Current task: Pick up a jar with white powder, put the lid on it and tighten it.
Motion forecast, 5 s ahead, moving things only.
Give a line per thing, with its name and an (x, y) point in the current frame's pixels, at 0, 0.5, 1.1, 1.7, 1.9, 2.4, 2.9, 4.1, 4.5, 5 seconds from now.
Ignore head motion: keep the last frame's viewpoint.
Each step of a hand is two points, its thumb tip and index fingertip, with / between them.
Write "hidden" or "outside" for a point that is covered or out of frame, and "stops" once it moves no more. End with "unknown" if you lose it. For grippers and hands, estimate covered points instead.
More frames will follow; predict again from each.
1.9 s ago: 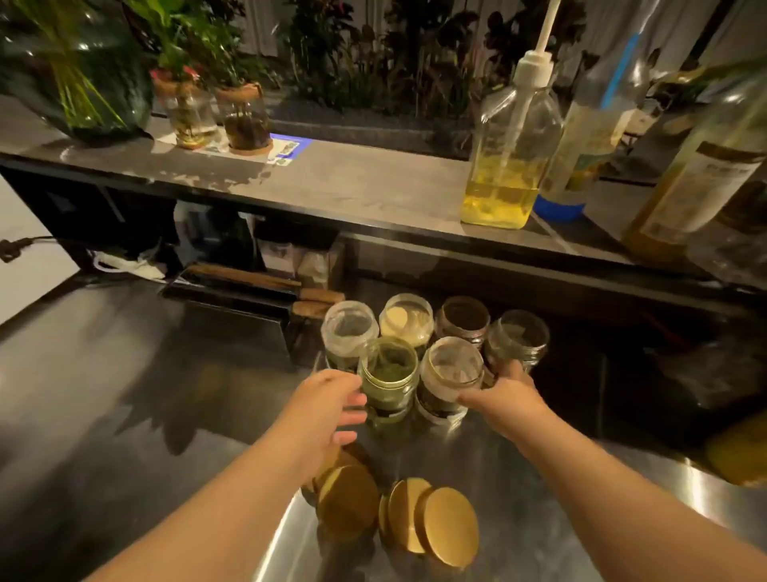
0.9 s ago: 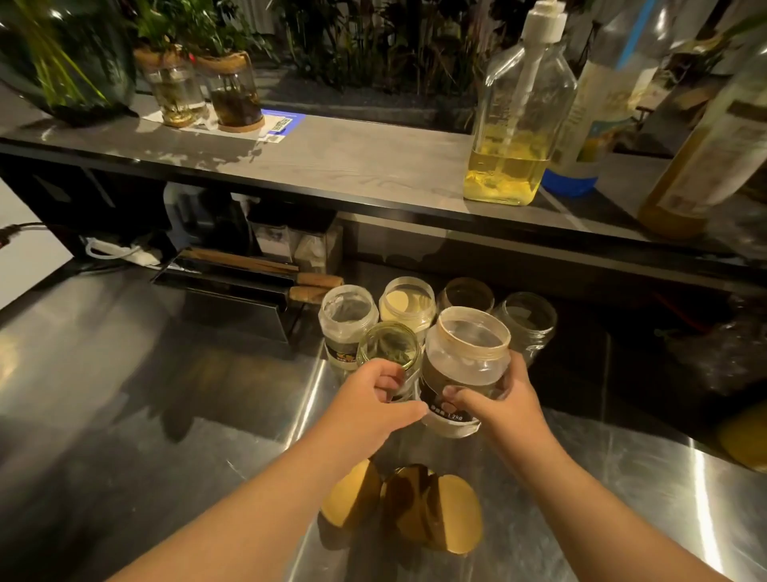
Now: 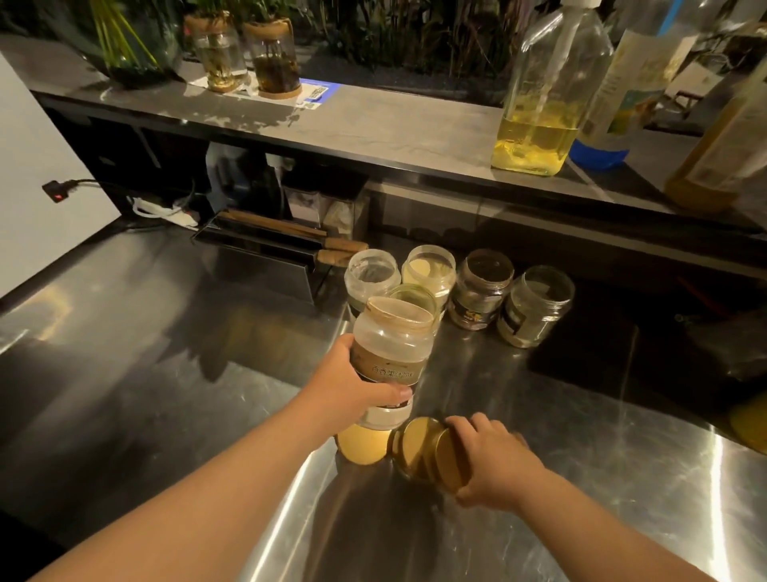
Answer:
clear jar of white powder: (389, 362) (390, 375) (393, 365) (398, 350) (393, 345) (399, 333) (408, 334) (445, 349) (480, 362) (510, 389)
round gold jar lid: (449, 457) (461, 331) (431, 321) (435, 308) (419, 296) (434, 283) (437, 288) (463, 285) (503, 289) (517, 341)
left hand: (409, 390)/(374, 339) (402, 423)/(384, 351) (413, 416)/(392, 329) (412, 403)/(390, 310) (411, 399)/(387, 310) (413, 390)/(392, 302) (426, 393)/(397, 296) (464, 386)/(439, 299) (493, 401)/(476, 306) (423, 382)/(427, 364)
right hand: (446, 494)/(444, 410) (465, 373)/(445, 289) (444, 361)/(396, 274) (391, 287)/(425, 293) (433, 338)/(388, 260) (397, 242)/(431, 266) (391, 251)/(420, 271) (445, 308)/(438, 259) (461, 304)/(457, 252) (475, 364)/(493, 304)

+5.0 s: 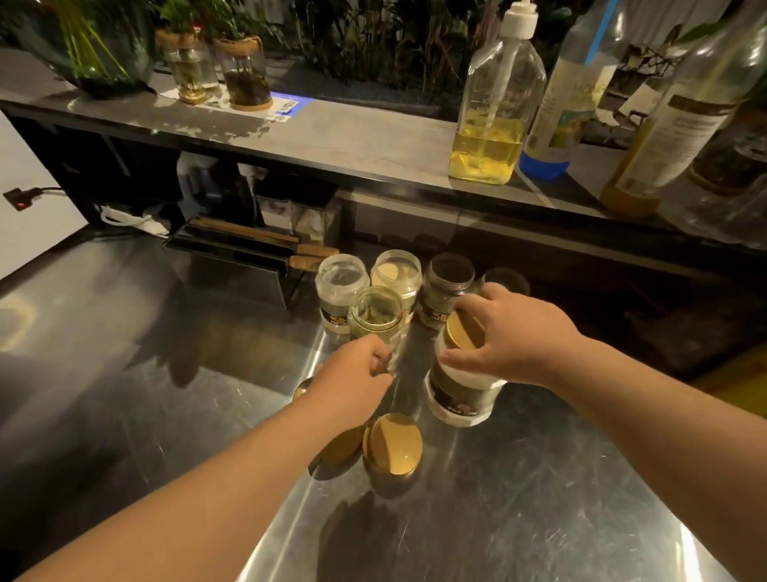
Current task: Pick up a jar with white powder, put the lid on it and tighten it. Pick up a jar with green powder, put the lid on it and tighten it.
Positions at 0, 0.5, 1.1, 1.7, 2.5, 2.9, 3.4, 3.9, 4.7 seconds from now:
clear jar of white powder: (465, 378) (480, 383) (491, 374) stops
clear jar of green powder: (378, 322) (378, 322) (353, 310) (314, 310) (304, 370) (301, 377) (301, 401) (315, 412) (365, 407)
round gold jar lid: (470, 332) (487, 351) (503, 356) stops
round gold jar lid: (395, 444) (395, 444) (395, 444) (395, 444) (383, 444) (400, 351) (387, 327) (403, 331) (425, 335)
left hand: (388, 376)/(392, 360) (331, 374)/(329, 389) (314, 355)/(318, 361) (356, 361)/(333, 323) (350, 385)/(320, 347) (357, 385)/(329, 342) (384, 405)/(367, 329) (390, 415)/(380, 336) (411, 413)/(389, 323)
right hand: (431, 355)/(451, 301) (463, 371)/(478, 325) (354, 353)/(400, 308) (346, 350)/(362, 308) (379, 481)/(377, 401) (386, 387)/(392, 316) (396, 361)/(358, 286) (382, 354)/(382, 299) (377, 296)/(412, 301)

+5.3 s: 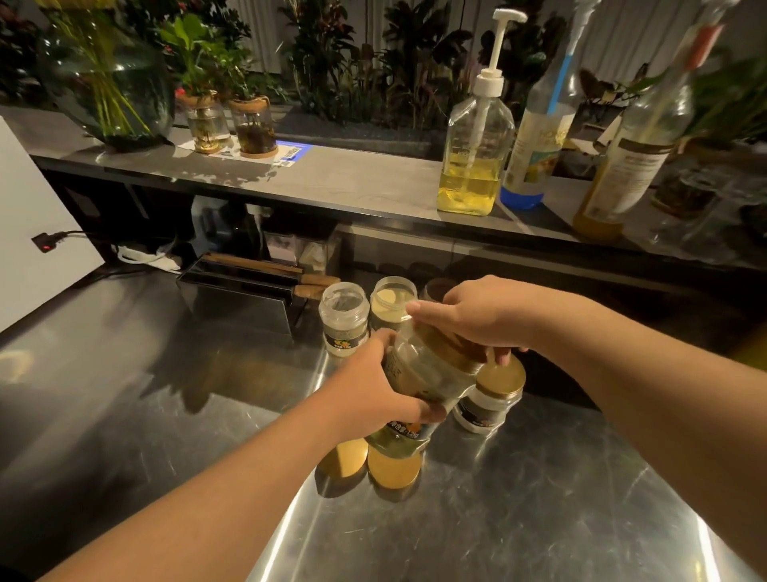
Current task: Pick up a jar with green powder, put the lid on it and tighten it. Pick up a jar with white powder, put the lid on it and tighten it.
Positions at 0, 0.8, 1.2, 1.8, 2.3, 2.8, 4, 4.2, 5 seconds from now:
clear jar of white powder: (488, 396) (488, 396) (488, 396) (488, 396) (488, 396) (499, 392) (510, 388) stops
clear jar of green powder: (424, 386) (597, 401) (634, 407) (656, 411) (639, 399) (594, 402) (545, 408) stops
round gold jar lid: (501, 376) (501, 376) (501, 376) (501, 376) (501, 376) (505, 369) (522, 371) stops
round gold jar lid: (448, 343) (585, 352) (630, 359) (634, 357) (621, 347) (584, 380) (590, 399) stops
left hand: (444, 416)/(417, 344) (584, 434)/(540, 358) (609, 436)/(563, 362) (641, 433)/(586, 369) (590, 419)/(553, 373) (506, 386)/(479, 338) (382, 378)/(384, 375) (348, 403)/(349, 393) (269, 393)/(270, 382)
right hand: (401, 306)/(442, 324) (547, 358)/(538, 318) (615, 398)/(569, 326) (585, 358)/(578, 324) (579, 347)/(576, 319) (552, 399)/(553, 348) (409, 413)/(411, 382) (372, 418)/(377, 382) (327, 323)/(347, 260)

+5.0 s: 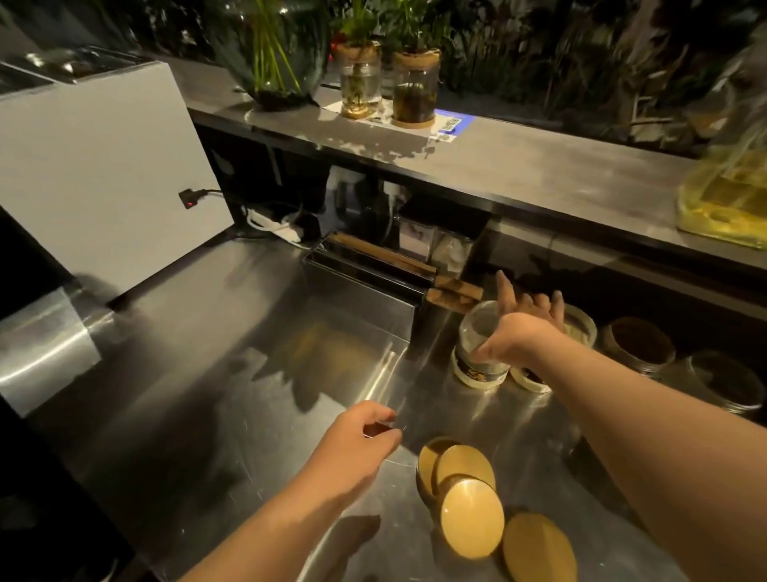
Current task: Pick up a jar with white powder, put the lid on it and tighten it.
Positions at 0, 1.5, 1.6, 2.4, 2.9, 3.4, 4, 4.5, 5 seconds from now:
clear jar of white powder: (483, 346) (406, 473) (430, 482) (539, 513) (614, 511) (669, 517) (699, 533) (725, 528) (659, 483)
round gold jar lid: (471, 517) (490, 450) (496, 437) (613, 470) (679, 467) (734, 471) (761, 474) (753, 462) (668, 442)
left hand: (395, 426)/(397, 413) (436, 533)/(399, 436) (456, 550)/(425, 440) outside/(539, 451) outside/(594, 446) outside/(637, 447) outside/(677, 471) (732, 571)/(701, 464) (618, 482)/(602, 413)
right hand: (467, 347)/(503, 271) (493, 482)/(472, 392) (510, 481)/(467, 379) (586, 431)/(585, 425) (637, 396)/(656, 416) (709, 415)/(725, 452) (757, 454)/(709, 423) (709, 471)/(682, 393) (635, 469)/(633, 387)

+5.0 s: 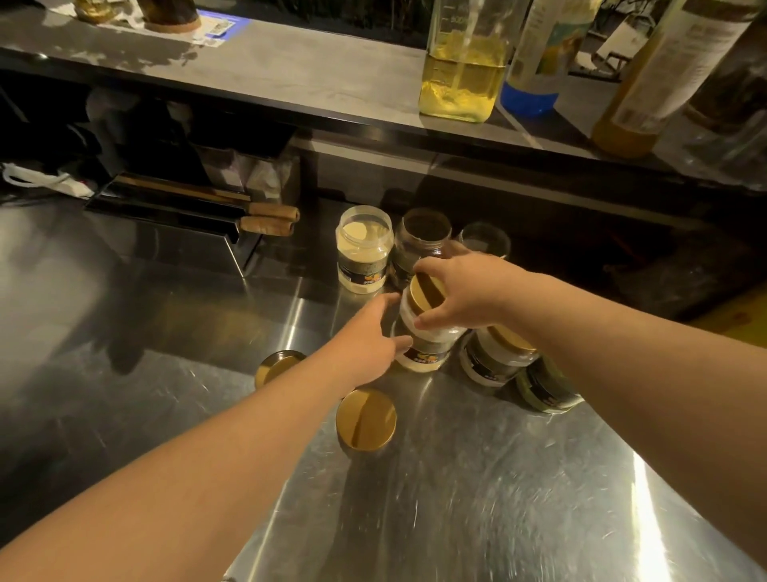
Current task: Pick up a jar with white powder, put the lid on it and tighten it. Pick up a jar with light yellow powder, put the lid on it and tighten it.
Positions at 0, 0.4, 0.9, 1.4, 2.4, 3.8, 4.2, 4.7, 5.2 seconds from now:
clear jar of light yellow powder: (482, 244) (482, 244) (475, 255) (482, 247) (275, 225) (263, 316) (281, 316) (309, 323) (331, 323)
round gold jar lid: (434, 296) (441, 304) (447, 308) stops
round gold jar lid: (366, 419) (366, 419) (366, 419) (366, 419) (366, 419) (305, 241) (306, 266) (350, 276) (368, 276)
left hand: (408, 340)/(397, 291) (414, 344)/(415, 303) (400, 342)/(394, 298) (393, 327)/(388, 295) (342, 285)/(249, 205) (297, 352)/(267, 274) (313, 359)/(286, 272) (342, 370)/(305, 273) (358, 375)/(330, 281)
right hand: (409, 323)/(412, 261) (422, 334)/(425, 269) (453, 271)/(504, 230) (461, 260)/(517, 201) (319, 160)/(322, 133) (310, 291)/(271, 198) (318, 311)/(257, 233) (264, 242)/(370, 265) (338, 294)/(327, 248)

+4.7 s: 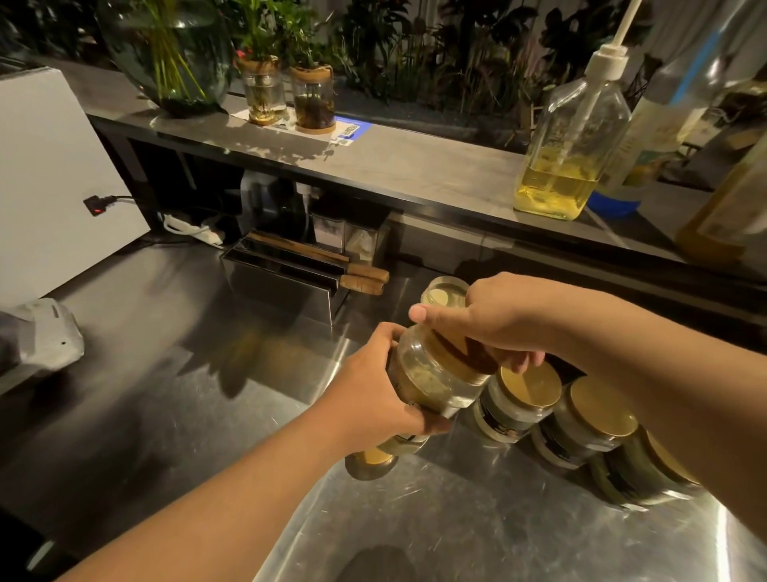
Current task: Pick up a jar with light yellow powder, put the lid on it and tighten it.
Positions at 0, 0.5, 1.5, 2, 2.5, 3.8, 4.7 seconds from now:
clear jar of light yellow powder: (431, 382) (445, 384) (454, 368) (446, 367) (442, 395) (435, 370) (450, 365)
round gold jar lid: (461, 346) (477, 347) (483, 319) (474, 319) (467, 336) (455, 319) (467, 293)
left hand: (450, 426)/(423, 338) (463, 433)/(439, 346) (471, 405)/(451, 323) (468, 408)/(439, 325) (444, 421)/(451, 340) (460, 416)/(455, 319) (479, 392)/(457, 308)
right hand: (407, 314)/(473, 337) (455, 361)/(440, 319) (458, 341)/(438, 299) (448, 350)/(433, 293) (461, 356)/(410, 295) (437, 340)/(408, 275) (443, 303)/(418, 269)

